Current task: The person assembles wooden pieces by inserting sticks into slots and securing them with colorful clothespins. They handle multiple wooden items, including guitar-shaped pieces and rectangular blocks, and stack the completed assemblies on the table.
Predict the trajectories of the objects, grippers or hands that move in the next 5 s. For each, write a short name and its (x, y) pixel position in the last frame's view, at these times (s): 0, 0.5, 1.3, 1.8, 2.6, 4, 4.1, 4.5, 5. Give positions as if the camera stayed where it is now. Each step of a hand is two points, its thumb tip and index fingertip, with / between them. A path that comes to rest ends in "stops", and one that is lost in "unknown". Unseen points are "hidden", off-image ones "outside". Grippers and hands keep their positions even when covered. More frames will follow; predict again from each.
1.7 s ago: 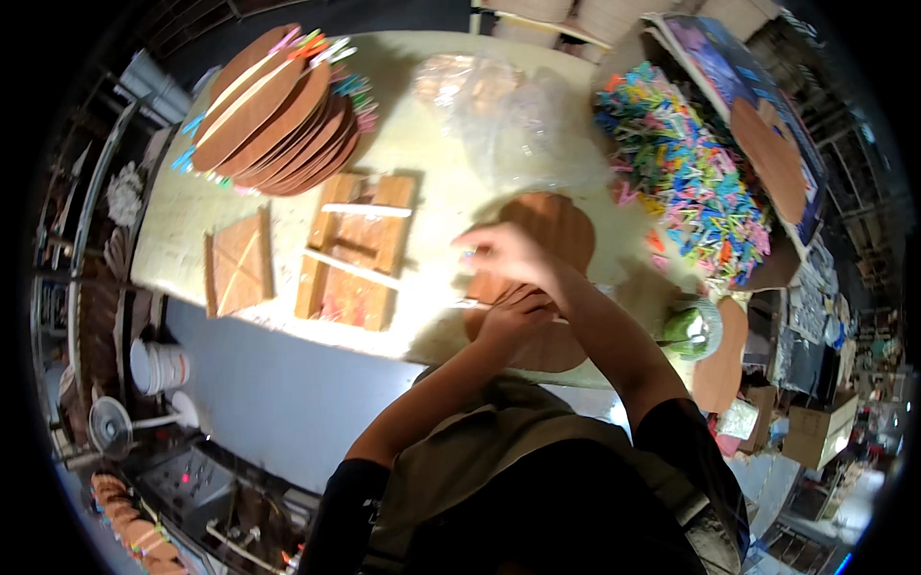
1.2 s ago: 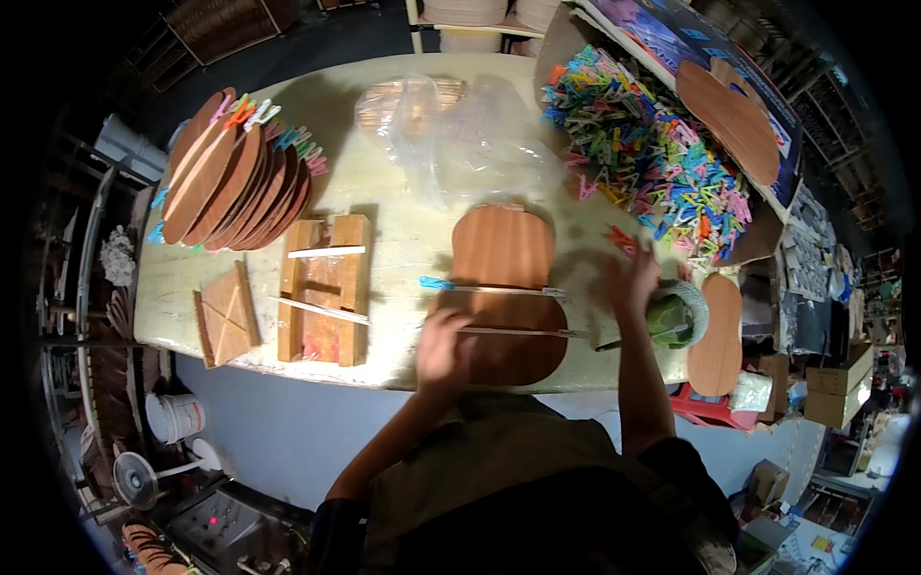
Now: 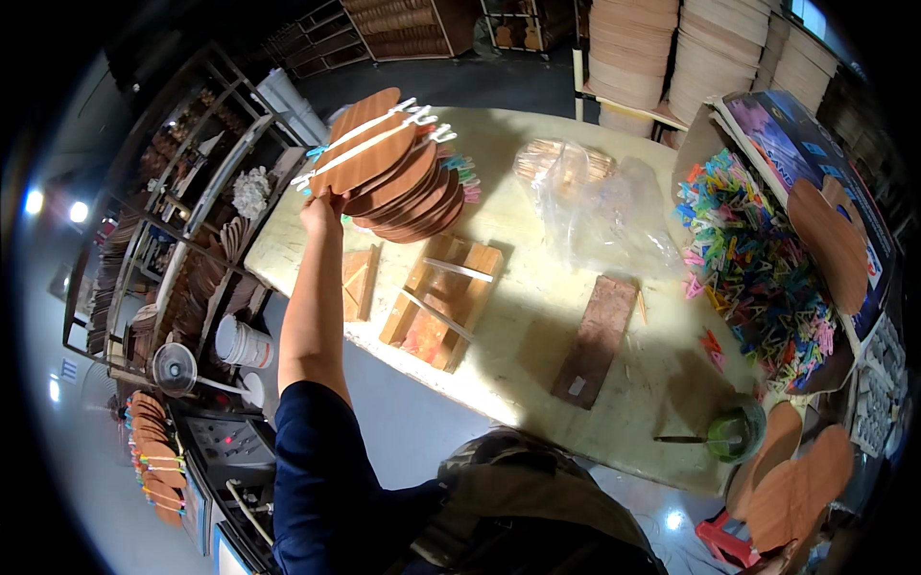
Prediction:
guitar-shaped wooden panel: (799, 486) (596, 373) (588, 355) stops
long wooden stick: (437, 315) (437, 315) (440, 312) (576, 381) stops
short wooden stick: (459, 269) (459, 269) (459, 269) (459, 269) (459, 269) (459, 269) (459, 269) (458, 270) (573, 309)
pink clothespin: hidden hidden hidden (672, 375) (641, 408) stops
orange clothespin: (711, 342) (711, 342) (711, 342) (711, 342) (700, 338) (525, 359) (511, 360) stops
left hand: (324, 186)/(325, 187) (324, 214)/(320, 217) (412, 309)/(416, 310) (585, 388)/(584, 384) (589, 391)/(587, 389) (529, 314)/(525, 302) (471, 280)/(466, 278) (450, 271)/(453, 271) (554, 310)/(554, 313)
right hand: (797, 530)/(799, 537) (644, 421)/(644, 417) (698, 359)/(704, 347) (672, 378)/(675, 380) (699, 352)/(710, 345) (689, 291)/(697, 282) (686, 304)/(694, 296) (674, 329)/(680, 320) (676, 342)/(671, 340)

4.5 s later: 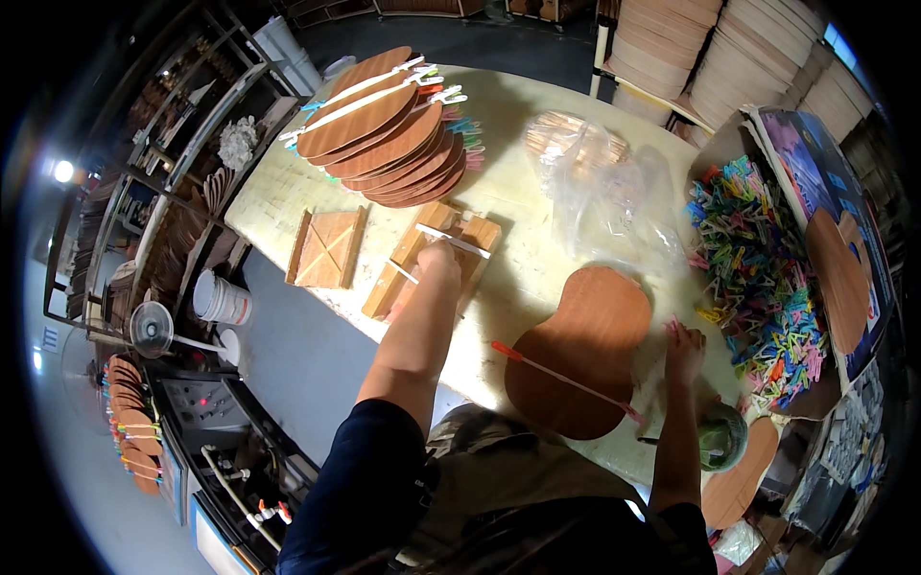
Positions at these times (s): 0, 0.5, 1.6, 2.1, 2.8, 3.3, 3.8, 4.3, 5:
guitar-shaped wooden panel: (583, 352) (583, 352) (583, 352) (583, 352) (580, 346) (384, 87) (351, 100) stops
guitar-shaped wooden panel: (743, 474) (743, 474) (743, 474) (743, 474) (741, 471) (733, 484) (743, 408) (579, 355) (584, 348)
long wooden stick: (570, 381) (570, 381) (570, 381) (570, 381) (565, 379) (384, 96) (351, 106) stops
short wooden stick: (452, 240) (577, 302) (587, 342) (582, 328) (587, 338) (382, 55) (353, 81) stops
short wooden stick: hidden (487, 233) (487, 233) (487, 233) (487, 233) (487, 233) (487, 233) (481, 218) (579, 322)
pink clothespin: (633, 414) (633, 414) (633, 414) (634, 413) (634, 412) (487, 87) (419, 77) stops
orange clothespin: (505, 351) (505, 351) (505, 351) (505, 351) (495, 347) (285, 128) (289, 140) stops
pink clothespin: hidden (662, 344) (634, 363) (636, 364) (640, 365) (455, 43) (403, 60) stops
pink clothespin: hidden hidden (663, 285) (549, 318) (541, 313) (310, 73) (308, 103) stops
left hand: (443, 240)/(447, 241) (556, 300)/(556, 303) (596, 345)/(595, 345) (597, 348)/(608, 345) (518, 397)/(521, 384) (311, 152)/(313, 147) (295, 148)/(289, 160) (495, 226)/(477, 220) (546, 318)/(555, 318)
right hand: (670, 330)/(676, 322) (672, 346)/(667, 343) (656, 282)/(665, 287) (538, 313)/(535, 309) (741, 491)/(741, 503) (748, 525)/(745, 525) (734, 488)/(741, 477) (603, 421)/(601, 418) (710, 306)/(710, 319)

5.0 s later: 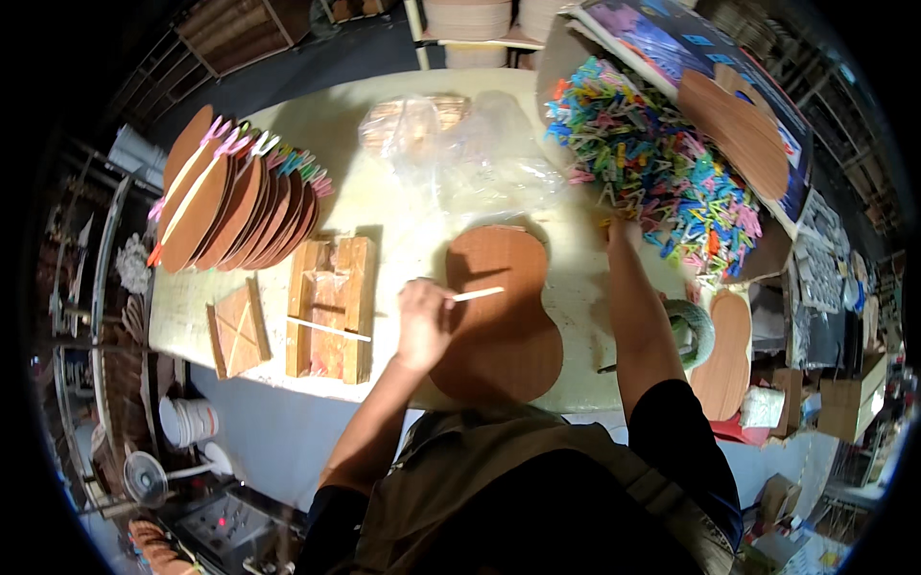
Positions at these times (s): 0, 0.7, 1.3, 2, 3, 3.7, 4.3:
short wooden stick: (472, 295) (491, 306) (491, 307) (486, 309) (489, 309) (482, 315) (482, 315)
yellow clothespin: (610, 224) (550, 303) stops
white clothespin: hidden hidden hidden (511, 251) (434, 308) stops
left hand: (442, 306)/(448, 302) (490, 309)/(494, 307) (490, 310)/(495, 308) (494, 309)/(496, 308) (498, 312)/(502, 301) (317, 326)/(321, 323) (328, 306)/(337, 311)
right hand: (612, 212)/(619, 223) (567, 304)/(564, 303) (623, 220)/(637, 205) (510, 252)/(514, 233) (594, 206)/(605, 178) (592, 295)/(596, 287) (602, 324)/(604, 324)

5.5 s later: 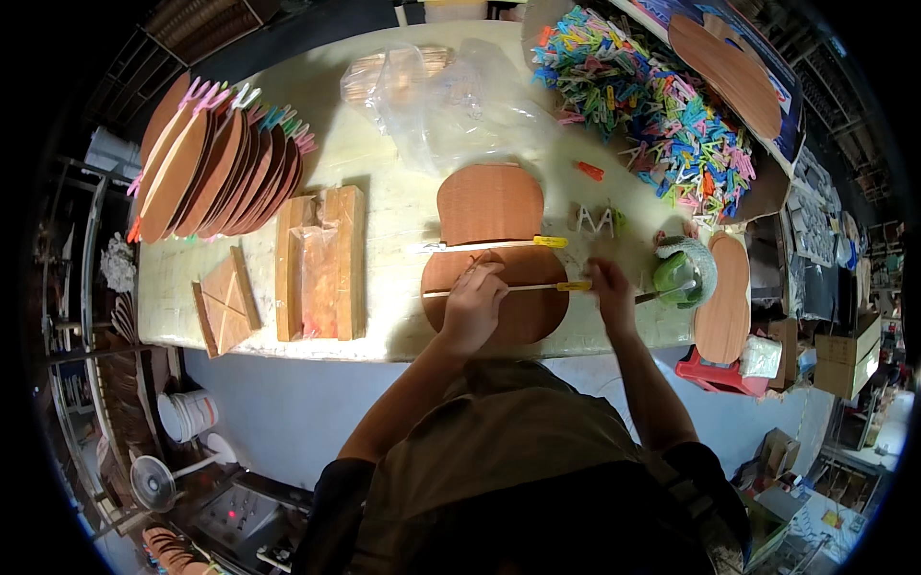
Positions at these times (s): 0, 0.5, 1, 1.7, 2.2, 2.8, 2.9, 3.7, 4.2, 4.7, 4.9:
guitar-shaped wooden panel: (492, 254) (492, 254) (492, 254) (481, 264) (135, 169) (155, 144) (163, 131) (181, 142) (106, 321) outside outside
stack of clipped wooden panels: (227, 170) (227, 170) (227, 170) (227, 170) (227, 170) (237, 174) (238, 169) (228, 163) (120, 293) (165, 558) outside
short wooden stick: (489, 246) (489, 246) (489, 246) (472, 255) (118, 162) (139, 146) (148, 130) (165, 145) (101, 317) outside outside
long wooden stick: (497, 289) (490, 289) (465, 292) (491, 293) (134, 180) (166, 144) (172, 133) (191, 149) (135, 319) (201, 574) outside
yellow clothespin: (551, 241) (551, 241) (551, 241) (538, 244) (144, 106) (168, 90) (180, 77) (195, 88) (86, 244) (156, 571) outside
white clothespin: (433, 247) (433, 247) (430, 251) (426, 256) (104, 210) (119, 199) (124, 183) (148, 198) (121, 364) outside outside
yellow clothespin: (576, 286) (569, 286) (569, 286) (568, 286) (164, 108) (193, 92) (204, 81) (225, 84) (116, 232) (157, 552) outside
white clothespin: (586, 220) (512, 201) (396, 274) (427, 300) (108, 256) (121, 239) (123, 222) (151, 236) (151, 400) outside outside
left hand: (500, 288)/(500, 286) (503, 288)/(499, 286) (505, 285)/(509, 271) (466, 334)/(468, 319) (142, 242)/(126, 236) (201, 225)/(157, 155) (200, 214)/(164, 144) (193, 207)/(158, 158) (147, 398)/(95, 381) outside outside
right hand: (593, 268)/(593, 263) (513, 197)/(517, 191) (394, 282)/(395, 281) (567, 209)/(551, 196) (442, 229)/(427, 222) (327, 175)/(325, 176) (313, 180)/(307, 178) (287, 153)/(282, 153) (180, 218)/(177, 217) (151, 491)/(151, 490) (176, 549)/(177, 550)

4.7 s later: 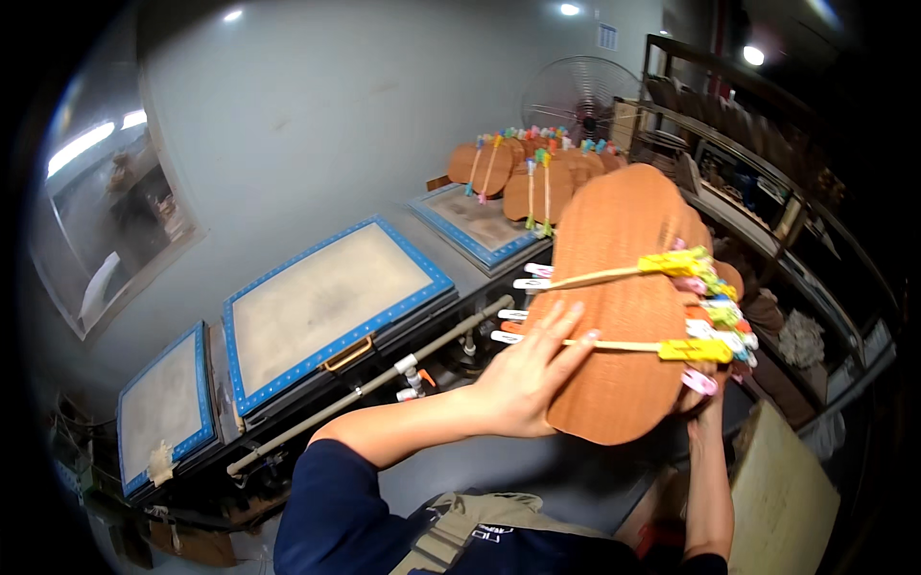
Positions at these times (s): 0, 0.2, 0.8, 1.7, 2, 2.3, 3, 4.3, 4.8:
guitar-shaped wooden panel: (619, 305) (501, 229) (409, 191) (398, 207) (405, 199) stops
stack of clipped wooden panels: (665, 316) (551, 224) (451, 175) (439, 184) stops
short wooden stick: (596, 276) (483, 214) hidden hidden hidden hidden hidden hidden hidden
long wooden stick: (593, 344) (499, 261) hidden hidden hidden hidden hidden hidden hidden
yellow clothespin: (672, 263) (524, 178) (410, 142) hidden hidden hidden hidden hidden hidden
white clothespin: (532, 285) (447, 236) hidden hidden hidden hidden hidden hidden hidden
yellow clothespin: (695, 351) (563, 236) (413, 162) hidden hidden hidden hidden hidden hidden
white clothespin: (507, 338) (443, 265) hidden hidden hidden hidden hidden hidden hidden
left hand: (575, 414)/(593, 329) (507, 308)/(492, 231) (447, 198)/(421, 164) (433, 232)/(394, 209) (455, 303)/(442, 299) (448, 477)/(447, 479) outside outside (595, 537)/(596, 539)
right hand: (700, 352)/(696, 340) (613, 250)/(608, 243) (487, 165)/(484, 169) (503, 130)/(501, 128) (465, 171)/(465, 159) (377, 358)/(363, 362) outside unknown

